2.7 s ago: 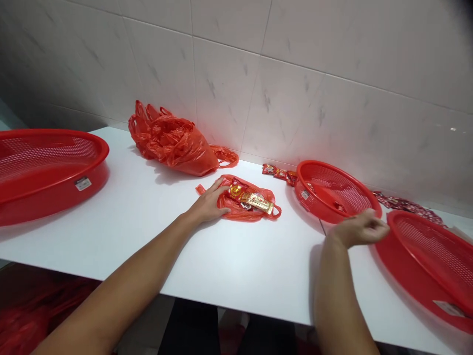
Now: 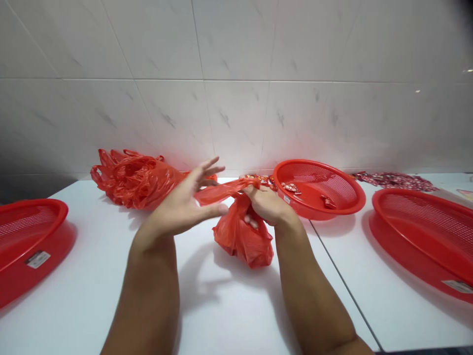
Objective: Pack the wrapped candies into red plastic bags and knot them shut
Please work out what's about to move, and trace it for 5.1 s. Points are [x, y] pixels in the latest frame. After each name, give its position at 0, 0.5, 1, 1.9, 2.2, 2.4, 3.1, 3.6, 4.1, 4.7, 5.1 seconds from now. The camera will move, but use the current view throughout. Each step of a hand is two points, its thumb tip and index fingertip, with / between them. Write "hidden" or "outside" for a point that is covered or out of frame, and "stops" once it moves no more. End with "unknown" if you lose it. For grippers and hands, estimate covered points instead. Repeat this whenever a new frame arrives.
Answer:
red plastic bag: [244, 234] [249, 233] [232, 241] [223, 225] [235, 205] [241, 200] [254, 214] outside hidden hidden hidden
left hand: [226, 207]/[221, 162] [256, 218]/[254, 192] [239, 221]/[244, 209] [230, 182]/[225, 195] [200, 175]/[196, 186] [209, 169]/[210, 177] [267, 217]/[261, 199] [126, 312]/[138, 310] [122, 321]/[113, 287] [129, 212]/[110, 208] [142, 209]/[150, 215]
right hand: [233, 179]/[235, 205] [245, 176]/[250, 201] [238, 221]/[255, 234] [235, 190]/[235, 205] [273, 173]/[269, 198] [276, 171]/[261, 194] [267, 157]/[251, 180] [234, 197]/[243, 204] [235, 214]/[234, 216] [236, 227]/[239, 234] [236, 229]/[240, 235]

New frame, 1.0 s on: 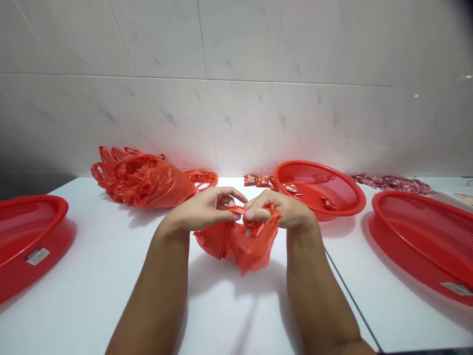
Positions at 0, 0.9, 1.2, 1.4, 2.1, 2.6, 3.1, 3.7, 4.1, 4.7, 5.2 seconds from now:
red plastic bag: [235, 240] [226, 223] [238, 204] [243, 199] [257, 213] [71, 354] hidden hidden hidden hidden hidden
left hand: [242, 220]/[246, 208] [234, 180]/[228, 193] [203, 174]/[199, 184] [212, 167]/[213, 175] [270, 217]/[263, 199] [128, 309]/[140, 307] [122, 319]/[113, 284] [130, 209]/[111, 206] [143, 207]/[151, 213] [158, 209]/[152, 208] [70, 157]/[84, 152]
right hand: [242, 219]/[258, 233] [238, 189]/[238, 204] [276, 173]/[271, 197] [280, 170]/[263, 193] [272, 156]/[254, 179] [238, 195]/[246, 202] [238, 213]/[236, 215] [236, 227]/[240, 234] stops

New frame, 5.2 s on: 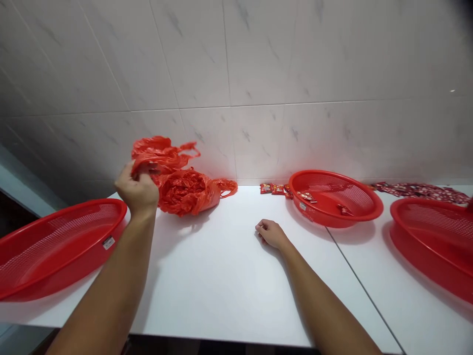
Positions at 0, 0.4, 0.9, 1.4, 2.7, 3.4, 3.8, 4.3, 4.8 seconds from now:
red plastic bag: [158, 158] [260, 217] [248, 216] [247, 224] [249, 220] [248, 222] [252, 228] [243, 228] [255, 232]
left hand: [150, 167]/[154, 163] [245, 224]/[249, 219] [238, 226]/[239, 215] [246, 233]/[252, 223] [226, 224]/[233, 215] [248, 239]/[253, 245] [244, 233]/[236, 227] [242, 245]/[238, 241] [245, 234]/[245, 218]
right hand: [256, 228]/[259, 232] [278, 206]/[265, 207] [260, 222]/[261, 221] [255, 223]/[259, 227] [268, 217]/[269, 220] [270, 213]/[271, 220] unknown

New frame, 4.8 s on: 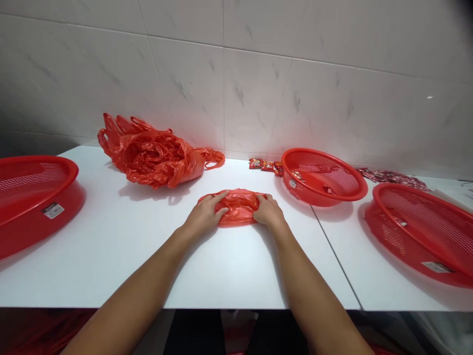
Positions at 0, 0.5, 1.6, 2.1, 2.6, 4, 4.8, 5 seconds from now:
small red plastic colander: [323, 177] [323, 177] [303, 142] [250, 146] [218, 163] [330, 175] stops
red plastic bag: [237, 208] [234, 208] [243, 206] [241, 214] [239, 209] [238, 207] [235, 206] [242, 190]
red wrapped candies: [297, 176] [297, 176] [276, 157] [238, 171] [236, 201] [237, 207] [235, 205] hidden
left hand: [227, 210]/[228, 193] [221, 211]/[220, 191] [228, 215]/[228, 200] [229, 217]/[230, 201] [229, 215]/[221, 192] [208, 201]/[205, 187] [209, 185]/[201, 176] [200, 148]/[190, 133]
right hand: [255, 215]/[256, 198] [247, 204]/[248, 199] [296, 186]/[297, 185] [266, 192]/[265, 192] [266, 188]/[268, 175] [295, 188]/[304, 189] [267, 186]/[273, 195] [280, 155]/[282, 166]

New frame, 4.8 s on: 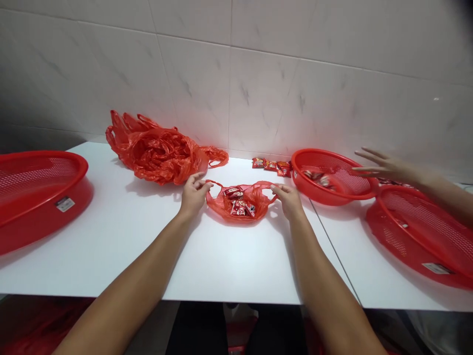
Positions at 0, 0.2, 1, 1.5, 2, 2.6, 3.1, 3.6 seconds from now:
red plastic bag: [239, 203] [247, 188] [259, 215] [263, 200] [247, 208] [245, 197] [246, 196] [253, 203]
left hand: [214, 183]/[205, 173] [207, 146]/[197, 132] [263, 162]/[266, 158] [265, 187]/[270, 160] [257, 168]/[266, 158] [247, 168]/[251, 174] [217, 172]/[214, 174] [265, 171]/[269, 156]
right hand: [270, 184]/[276, 193] [285, 154]/[286, 166] [248, 158]/[253, 180] [267, 154]/[260, 174] [266, 168]/[253, 171] [253, 160]/[237, 163] [277, 175]/[279, 191] [258, 173]/[266, 187]

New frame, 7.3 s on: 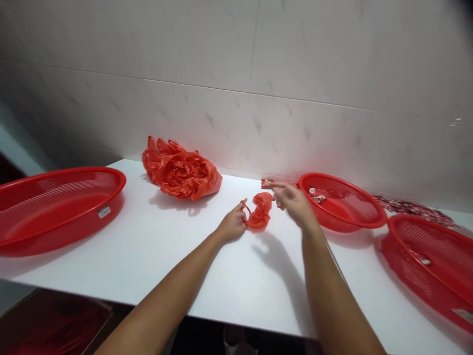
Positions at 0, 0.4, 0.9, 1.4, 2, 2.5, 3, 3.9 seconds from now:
small red plastic colander: [341, 203] [341, 203] [341, 203] [341, 203] [341, 203] [341, 203] [341, 203] [341, 191]
red plastic bag: [259, 213] [248, 210] [257, 216] [253, 206] [253, 213] [244, 218] [254, 224] [258, 220]
left hand: [245, 226]/[247, 228] [253, 226]/[252, 225] [247, 224]/[240, 228] [228, 205]/[226, 196] [245, 219]/[247, 217] [248, 233]/[247, 214] [255, 237]/[245, 210] [254, 236]/[249, 205]
right hand: [264, 201]/[271, 189] [261, 215]/[270, 200] [268, 223]/[264, 214] [288, 211]/[284, 209] [283, 204]/[278, 213] [251, 228]/[246, 226] [264, 232]/[265, 217] [323, 215]/[325, 214]

